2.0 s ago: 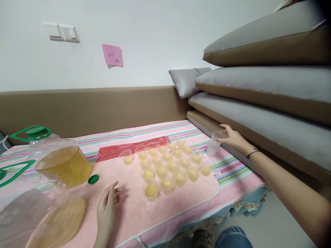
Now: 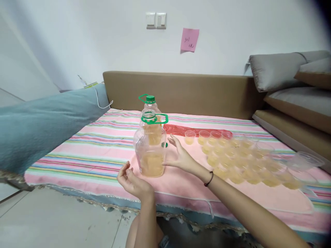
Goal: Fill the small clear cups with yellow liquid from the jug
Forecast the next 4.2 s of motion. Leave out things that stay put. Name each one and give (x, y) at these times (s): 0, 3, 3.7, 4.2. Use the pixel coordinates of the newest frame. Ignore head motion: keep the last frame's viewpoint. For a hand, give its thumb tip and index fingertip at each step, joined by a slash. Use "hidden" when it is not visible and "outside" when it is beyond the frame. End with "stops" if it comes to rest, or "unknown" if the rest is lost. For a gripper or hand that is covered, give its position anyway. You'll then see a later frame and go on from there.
open clear plastic jug with green handle: (151, 147) (290, 220) (289, 216) (283, 211)
left hand: (129, 170)/(128, 166) (244, 215)/(266, 203) (251, 217)/(265, 201) (249, 216)/(268, 200)
right hand: (162, 165)/(170, 133) (286, 206)/(266, 177) (278, 195)/(266, 173) (275, 192)/(263, 173)

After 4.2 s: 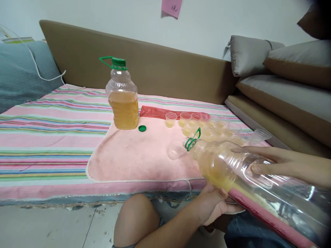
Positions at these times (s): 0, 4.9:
open clear plastic jug with green handle: (251, 180) (235, 179)
left hand: (231, 194)/(241, 174) (208, 173)/(202, 147)

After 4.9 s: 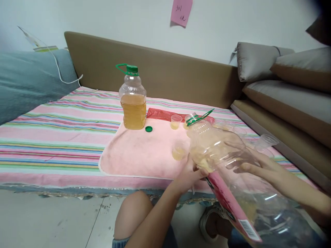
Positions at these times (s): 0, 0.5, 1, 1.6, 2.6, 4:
open clear plastic jug with green handle: (235, 176) (190, 155) (139, 127) stops
small clear plastic cup: (179, 151) (179, 151) (179, 151) (179, 151) (177, 144) hidden
left hand: (210, 169)/(205, 147) (155, 154)/(168, 135) (93, 152)/(111, 143) (154, 162)/(158, 164) (181, 148)/(174, 139) unknown

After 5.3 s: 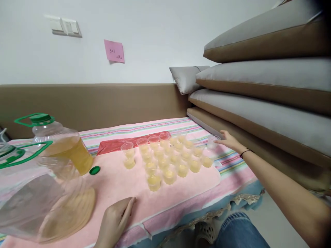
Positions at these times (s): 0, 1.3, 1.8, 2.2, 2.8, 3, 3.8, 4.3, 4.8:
open clear plastic jug with green handle: (44, 198) (44, 198) (44, 198) (44, 198) (44, 198) (40, 205) (126, 238) (180, 238) (187, 243)
small clear plastic cup: (214, 143) (196, 127) (126, 187) (126, 189) hidden hidden hidden (124, 194) (124, 194)
left hand: (133, 201)/(136, 208) (129, 204)/(135, 200) (91, 231)/(92, 224) outside outside outside outside/(103, 201) outside/(160, 208) outside/(169, 221)
right hand: (216, 136)/(218, 132) (192, 131)/(192, 107) (122, 197)/(114, 165) (124, 199)/(117, 171) (58, 231)/(78, 171) (28, 242)/(72, 167) (129, 203)/(131, 172) (178, 216)/(171, 190) (174, 222)/(169, 190)

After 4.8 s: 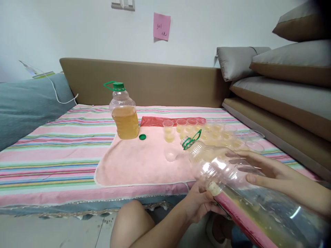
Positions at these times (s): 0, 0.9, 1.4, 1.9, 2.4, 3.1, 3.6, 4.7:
open clear plastic jug with green handle: (248, 193) (237, 182) (232, 179) (232, 177) (232, 176) (231, 175) stops
left hand: (213, 196)/(220, 179) (204, 189)/(222, 174) (202, 185)/(222, 174) (203, 184)/(223, 173) (201, 181)/(223, 173) (199, 180)/(224, 173) (199, 179)/(224, 173) (198, 178)/(222, 170)
right hand: (240, 175)/(225, 156) (227, 163)/(218, 151) (221, 159)/(214, 150) (222, 159)/(214, 149) (220, 158)/(214, 148) stops

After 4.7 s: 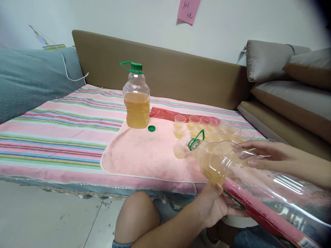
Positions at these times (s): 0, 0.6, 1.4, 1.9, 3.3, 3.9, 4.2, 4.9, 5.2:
open clear plastic jug with green handle: (255, 183) (255, 183) (254, 182) (254, 181) (202, 163) (136, 128) (136, 124) stops
left hand: (219, 183)/(241, 177) (218, 182)/(240, 177) (218, 184)/(240, 179) (218, 184)/(239, 178) (177, 161)/(179, 141) (108, 141)/(114, 132) (131, 138)/(115, 128) (134, 136)/(118, 130) (133, 135)/(119, 130)
right hand: (245, 162)/(233, 152) (246, 163)/(233, 152) (246, 163)/(232, 151) (246, 162)/(234, 150) (221, 174)/(215, 137) (139, 145)/(163, 114) (135, 140)/(156, 114) (185, 155)/(176, 141) (185, 149)/(177, 135)

